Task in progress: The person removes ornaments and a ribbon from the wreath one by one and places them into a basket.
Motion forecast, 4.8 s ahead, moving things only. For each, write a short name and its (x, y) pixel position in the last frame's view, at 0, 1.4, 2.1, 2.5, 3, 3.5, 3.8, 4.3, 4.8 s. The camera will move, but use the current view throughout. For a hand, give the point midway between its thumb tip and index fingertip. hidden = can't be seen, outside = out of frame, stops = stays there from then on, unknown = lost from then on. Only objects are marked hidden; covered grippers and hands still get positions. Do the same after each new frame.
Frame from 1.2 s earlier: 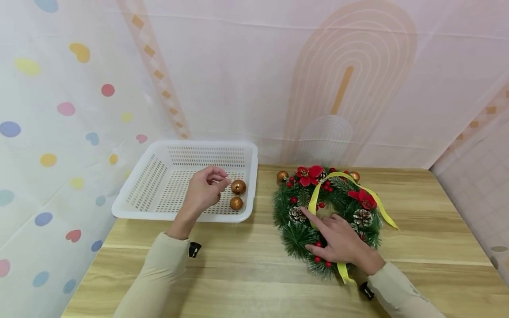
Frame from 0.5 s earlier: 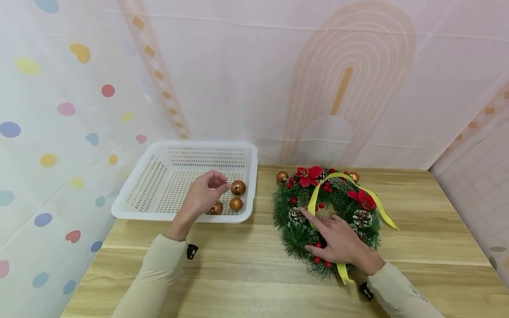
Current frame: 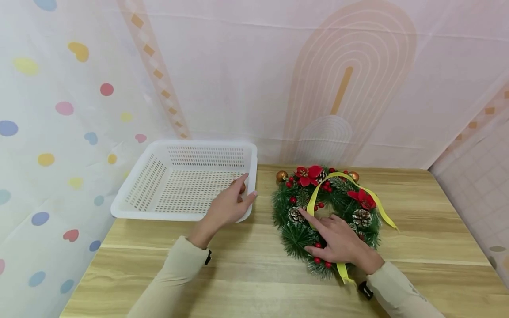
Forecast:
shiny copper ball ornament: (282, 178) (282, 178) (282, 178) (282, 178) (282, 178) (282, 178) (282, 178) (282, 178) (278, 202)
left hand: (241, 183) (248, 183) (249, 183) (249, 183) (249, 184) (249, 183) (250, 183) (261, 184) (277, 199)
right hand: (290, 228) (289, 200) (284, 202) (285, 210) (294, 218) (298, 217) stops

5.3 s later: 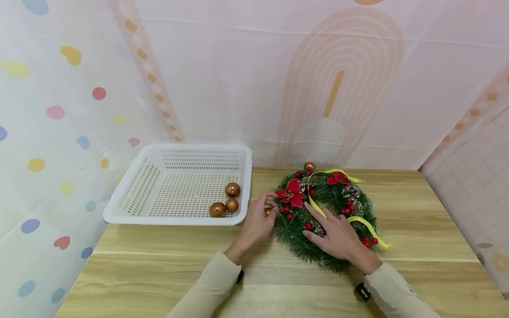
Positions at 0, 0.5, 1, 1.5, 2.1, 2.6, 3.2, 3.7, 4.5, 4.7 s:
left hand: (266, 202) (267, 204) (266, 203) (267, 201) (269, 199) (273, 196) (278, 196) (276, 196) (249, 183) (238, 180)

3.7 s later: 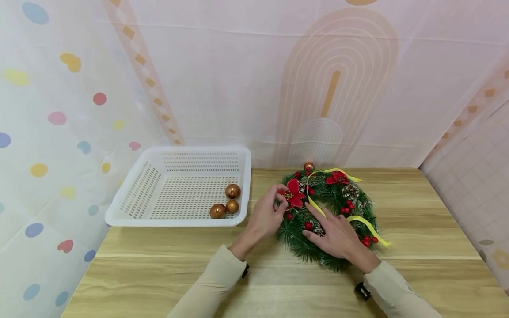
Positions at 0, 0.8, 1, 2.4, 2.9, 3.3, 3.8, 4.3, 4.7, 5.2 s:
left hand: (276, 196) (248, 184) (238, 181) (220, 182) (232, 184) (238, 186) stops
right hand: (292, 217) (292, 217) (292, 217) (292, 217) (292, 217) (291, 217) (291, 219) (296, 225) (291, 216) (277, 193)

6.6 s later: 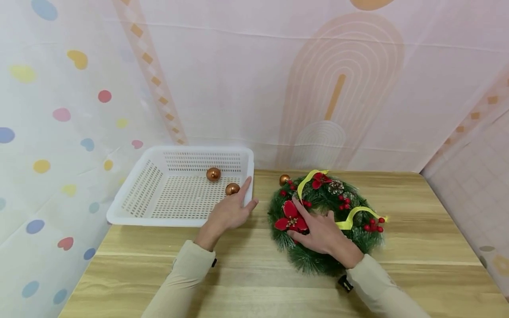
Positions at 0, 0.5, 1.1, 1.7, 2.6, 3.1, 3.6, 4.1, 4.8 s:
shiny copper ball ornament: (285, 179) (285, 179) (285, 179) (285, 179) (285, 179) (285, 179) (285, 179) (285, 179) (275, 203)
left hand: (243, 187) (243, 187) (242, 187) (242, 188) (243, 187) (244, 186) (244, 185) (247, 188) (273, 198)
right hand: (278, 214) (283, 226) (286, 226) (276, 204) (277, 207) (280, 214) (288, 220) stops

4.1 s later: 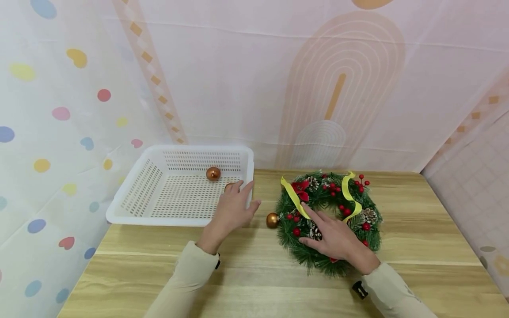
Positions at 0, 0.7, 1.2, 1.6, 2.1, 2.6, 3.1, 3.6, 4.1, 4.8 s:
left hand: (246, 190) (273, 199) (269, 208) (269, 211) (268, 211) (269, 209) (271, 211) (273, 208) stops

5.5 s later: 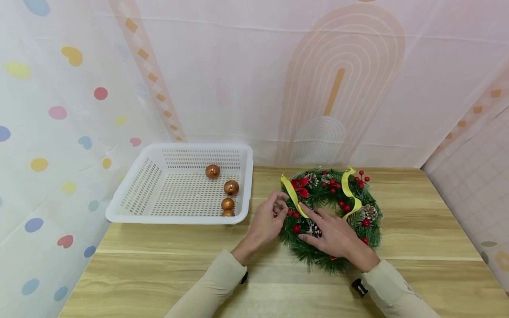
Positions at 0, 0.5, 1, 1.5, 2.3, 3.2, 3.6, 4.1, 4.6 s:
shiny copper ball ornament: hidden hidden hidden (252, 208) (216, 199) (218, 201) (201, 199) (180, 197) (180, 197)
left hand: (277, 204) (275, 202) (274, 199) (247, 184) (209, 178) (210, 179) (214, 178) (231, 180) (242, 185)

